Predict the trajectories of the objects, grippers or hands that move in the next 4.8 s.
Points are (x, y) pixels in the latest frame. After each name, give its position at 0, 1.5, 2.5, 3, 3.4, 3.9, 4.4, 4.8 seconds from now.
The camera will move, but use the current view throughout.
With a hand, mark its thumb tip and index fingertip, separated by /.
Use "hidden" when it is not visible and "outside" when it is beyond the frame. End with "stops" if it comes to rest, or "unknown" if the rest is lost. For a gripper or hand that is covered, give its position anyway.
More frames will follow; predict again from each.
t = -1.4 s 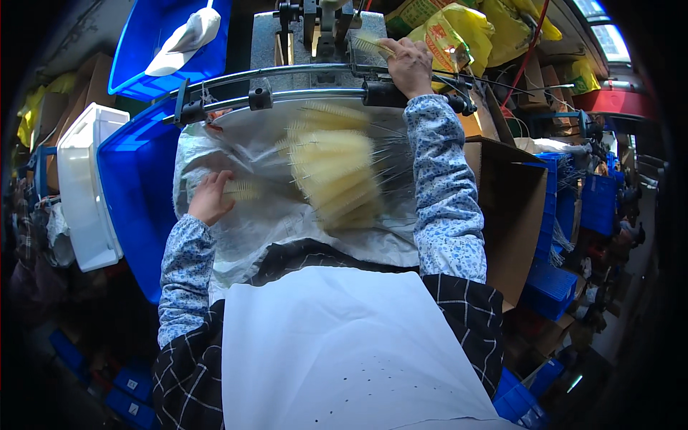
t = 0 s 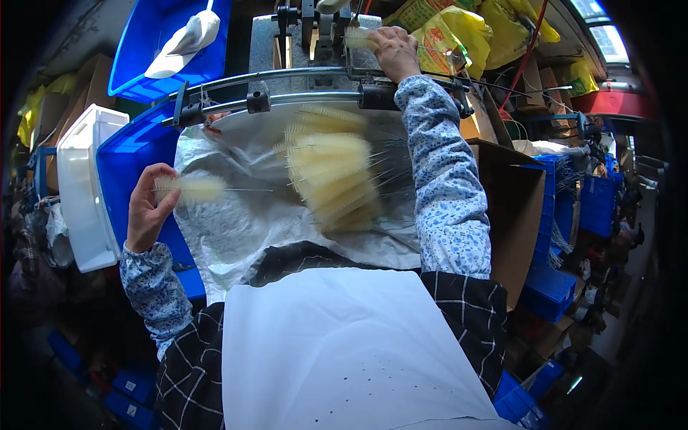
yellow bottle brush with wire handle: (371, 40) (353, 34) hidden hidden hidden hidden hidden hidden
yellow bottle brush with wire handle: (196, 188) (138, 188) (343, 73) (366, 44) (365, 46) (365, 47) (366, 38) (374, 39)
sliding machine carriage with black grip: (382, 97) (362, 93) (383, 96) stops
left hand: (174, 193)/(169, 172) (86, 206)/(83, 172) (326, 79)/(319, 53) (367, 175)/(353, 120) (366, 187)/(354, 129) stops
right hand: (378, 47)/(370, 31) (382, 54)/(388, 40) (361, 94)/(354, 80) (384, 55)/(380, 45) (385, 57)/(380, 48) (380, 55)/(380, 47) (388, 46)/(381, 29) (404, 59)/(411, 43)

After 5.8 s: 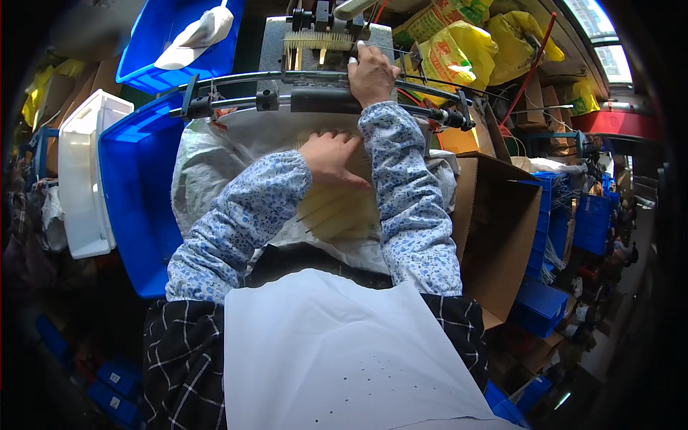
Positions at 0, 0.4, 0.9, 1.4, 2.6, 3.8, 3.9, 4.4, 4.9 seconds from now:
yellow bottle brush with wire handle: (320, 41) (384, 52) (379, 62) hidden hidden hidden hidden hidden hidden
bunch of yellow bottle brushes: (337, 196) (337, 196) (337, 196) (328, 190) (352, 215) (427, 250) (451, 253) (532, 301) (459, 253)
sliding machine carriage with black grip: (324, 101) (392, 108) (384, 106) (392, 106) stops
left hand: (364, 188)/(356, 138) (332, 175)/(333, 128) (324, 146)/(333, 99) (365, 158)/(353, 117) (375, 226)/(375, 182) (416, 258)/(444, 218) (427, 272)/(464, 227) (370, 252)/(387, 223) (364, 254)/(375, 225)
right hand: (353, 60)/(361, 46) (417, 67)/(420, 56) (441, 94)/(433, 82) (386, 220)/(373, 224) (398, 200)/(388, 187) (457, 234)/(460, 222) (489, 258)/(490, 249) (526, 283)/(538, 286) (427, 248)/(436, 241)

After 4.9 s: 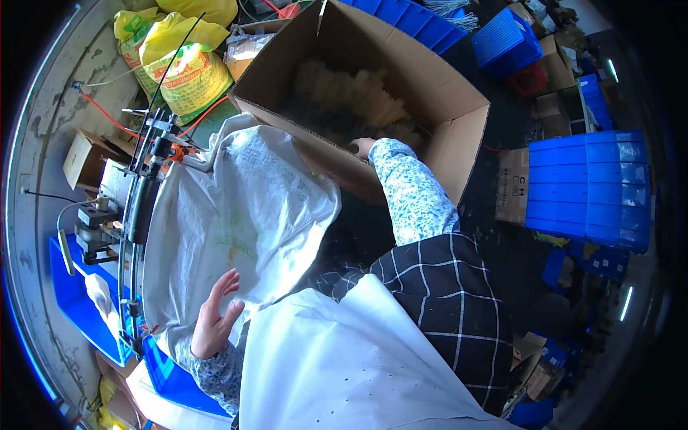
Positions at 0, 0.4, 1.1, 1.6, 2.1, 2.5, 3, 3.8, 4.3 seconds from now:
bunch of yellow bottle brushes: (376, 124) (355, 109) stops
white woven sack: (234, 228) (234, 228) (225, 260) (209, 253) (205, 262) (207, 259) (222, 256) (216, 256) (244, 249)
left hand: (244, 304)/(233, 272) (226, 316)/(219, 294) (217, 333)/(217, 335) (215, 331)/(214, 332) (214, 329)/(214, 332) (214, 330)/(213, 333) (213, 333)/(214, 334) (185, 359)/(186, 353) (135, 329)/(141, 324)
right hand: (353, 159)/(354, 143) (348, 123)/(348, 111) (209, 124)/(212, 119) (202, 122)/(205, 116) (199, 130)/(202, 124) (201, 126)/(204, 121) (216, 119)/(219, 115) (236, 213)/(234, 202) (262, 218)/(260, 215)

